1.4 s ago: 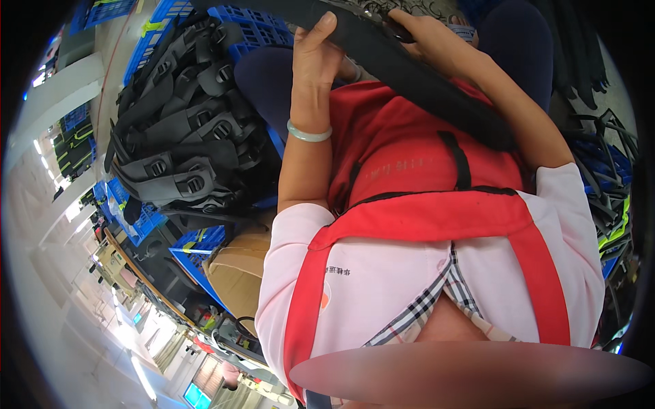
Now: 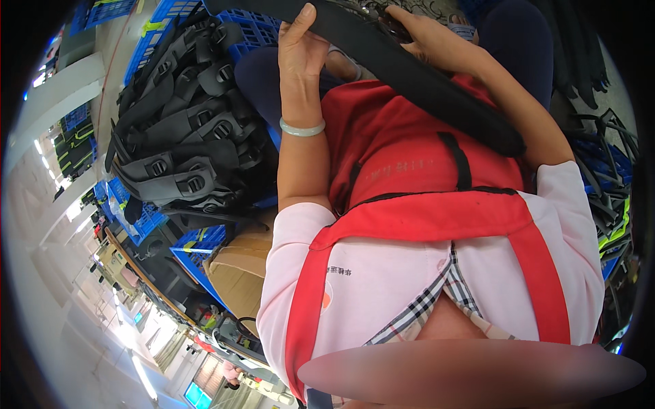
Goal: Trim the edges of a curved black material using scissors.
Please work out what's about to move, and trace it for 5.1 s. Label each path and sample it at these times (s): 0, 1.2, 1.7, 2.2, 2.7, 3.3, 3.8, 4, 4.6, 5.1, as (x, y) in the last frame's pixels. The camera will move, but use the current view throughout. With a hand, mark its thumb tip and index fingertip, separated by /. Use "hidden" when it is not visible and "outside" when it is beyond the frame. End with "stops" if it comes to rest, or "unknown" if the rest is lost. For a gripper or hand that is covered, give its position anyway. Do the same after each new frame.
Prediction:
black-handled scissors: (381, 16) (423, 9) (406, 31) (399, 21) (472, 9) hidden outside outside (415, 3) outside
curved black padded strap: (377, 53) (385, 46) (347, 39) (351, 40) (436, 37) (567, 26) (567, 20) hidden hidden hidden
curved black padded strap: hidden hidden hidden hidden hidden hidden hidden hidden (130, 175) (149, 127)
left hand: (308, 9)/(306, 1) (357, 30)/(354, 16) (328, 31)/(317, 17) (322, 13)/(322, 6) (340, 14)/(353, 1) (371, 25)/(375, 19) (374, 31)/(376, 25) (358, 23)/(359, 16) (149, 170)/(134, 196) (135, 135)/(132, 126)
right hand: (388, 40)/(384, 16) (394, 13)/(405, 14) (416, 59)/(402, 24) (403, 40)/(405, 19) (493, 41)/(492, 11) unknown

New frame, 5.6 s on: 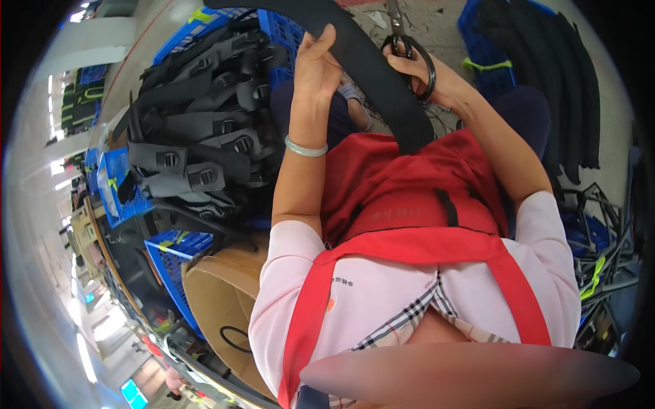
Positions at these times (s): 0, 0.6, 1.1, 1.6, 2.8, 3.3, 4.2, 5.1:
black-handled scissors: (399, 37) (398, 61) (400, 65) (402, 68) (421, 40) (447, 63) (475, 119) (484, 136)
curved black padded strap: (350, 43) (330, 43) (348, 49) (347, 44) (335, 18) (411, 100) (420, 132) (432, 144)
left hand: (328, 28)/(328, 17) (327, 30)/(323, 20) (350, 43)/(345, 34) (357, 47)/(352, 34) (399, 65)/(392, 49) (410, 73)/(411, 65) (431, 101)/(434, 92) (445, 118)/(448, 109)
right hand: (388, 59)/(386, 63) (395, 88)/(402, 75) (392, 96)/(401, 64) (393, 90)/(404, 69) (408, 64)/(419, 56) (429, 70)/(431, 68) (470, 163)/(481, 128) (479, 172)/(490, 145)

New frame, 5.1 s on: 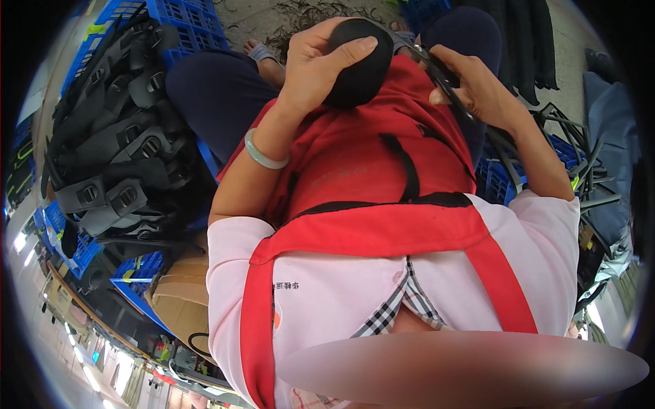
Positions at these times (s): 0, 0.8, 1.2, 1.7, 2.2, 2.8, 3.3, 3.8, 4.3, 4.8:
black-handled scissors: (424, 57) (460, 77) (467, 72) (473, 66) (473, 23) (437, 31) (400, 37) (403, 48) (397, 46) (394, 46)
curved black padded strap: (358, 77) (389, 98) (405, 101) (412, 101) (345, 11) outside outside outside outside outside
left hand: (369, 43)/(371, 33) (407, 86)/(411, 77) (421, 99)/(423, 90) (426, 100)/(425, 92) (379, 46)/(394, 62) outside (349, 12)/outside (344, 16)/outside (340, 18)/outside (352, 35)/(347, 12)
right hand: (425, 100)/(433, 67) (468, 119)/(479, 83) (486, 105)/(492, 65) (491, 89)/(503, 54) (476, 57)/(499, 36) (423, 51)/(443, 47) (391, 87)/(406, 49) (396, 83)/(405, 67) (390, 83)/(403, 65) (390, 85)/(406, 47)

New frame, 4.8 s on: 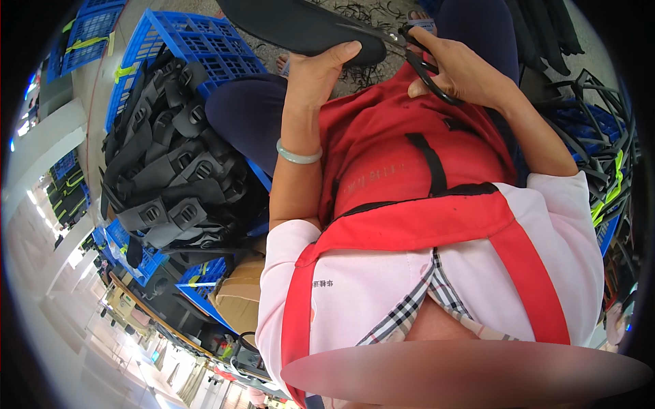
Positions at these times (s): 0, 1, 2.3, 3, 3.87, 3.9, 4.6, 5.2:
black-handled scissors: (402, 44) (429, 66) (375, 47) (364, 46) (369, 40) (370, 40) (361, 40) (359, 36)
curved black padded strap: (278, 22) (300, 43) (336, 63) (328, 60) (324, 62) (325, 62) (324, 63) (330, 57)
left hand: (355, 45)/(342, 24) (272, 36)/(270, 25) (308, 47)/(298, 37) (307, 51)/(295, 32) (294, 45)/(286, 29) (295, 45)/(287, 29) (296, 46)/(286, 31) (309, 46)/(295, 27)
right hand: (407, 84)/(415, 42) (435, 74)/(431, 58) (385, 73)/(382, 46) (373, 79)/(372, 47) (387, 78)/(380, 41) (389, 79)/(381, 41) (382, 72)/(373, 36) (373, 57)/(365, 32)

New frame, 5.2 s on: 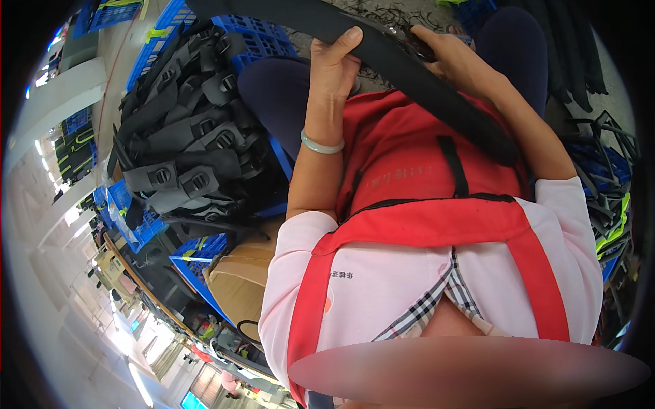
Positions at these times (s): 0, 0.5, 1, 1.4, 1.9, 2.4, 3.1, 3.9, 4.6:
black-handled scissors: (404, 38) (396, 33) (391, 31) (387, 31) (389, 22) (384, 25) (390, 25) outside (565, 27)
curved black padded strap: (377, 51) (370, 52) (367, 51) (364, 57) (365, 54) (367, 53) (375, 52) outside (559, 38)
left hand: (358, 36)/(348, 15) (332, 29)/(324, 14) (332, 32)/(322, 12) (307, 29)/(301, 17) (324, 25)/(311, 14) (322, 31)/(313, 21) (331, 34)/(321, 17) (353, 27)/(357, 17) (390, 44)/(394, 34)
right hand: (415, 60)/(410, 36) (405, 56)/(403, 32) (398, 56)/(396, 34) (397, 57)/(395, 32) (402, 56)/(397, 23) (404, 48)/(392, 24) (407, 50)/(397, 22) outside (553, 21)/(555, 25)

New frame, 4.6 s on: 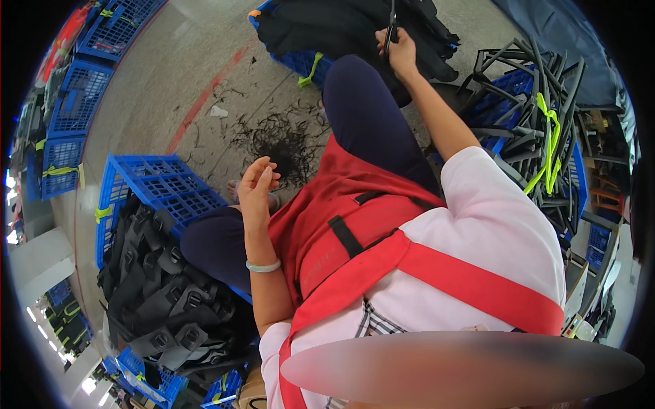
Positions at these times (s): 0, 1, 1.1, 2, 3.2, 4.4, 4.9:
black-handled scissors: (392, 26) hidden hidden hidden hidden outside (265, 102)
left hand: (268, 167)/(268, 156) (293, 177)/(294, 171) (293, 179)/(293, 174) (298, 183)/(298, 175) (298, 195)/(297, 189) (304, 175)/(303, 168) (146, 271)/(132, 274)
right hand: (380, 32)/(385, 33) outside outside/(415, 0) outside outside outside (277, 108)/(262, 102)

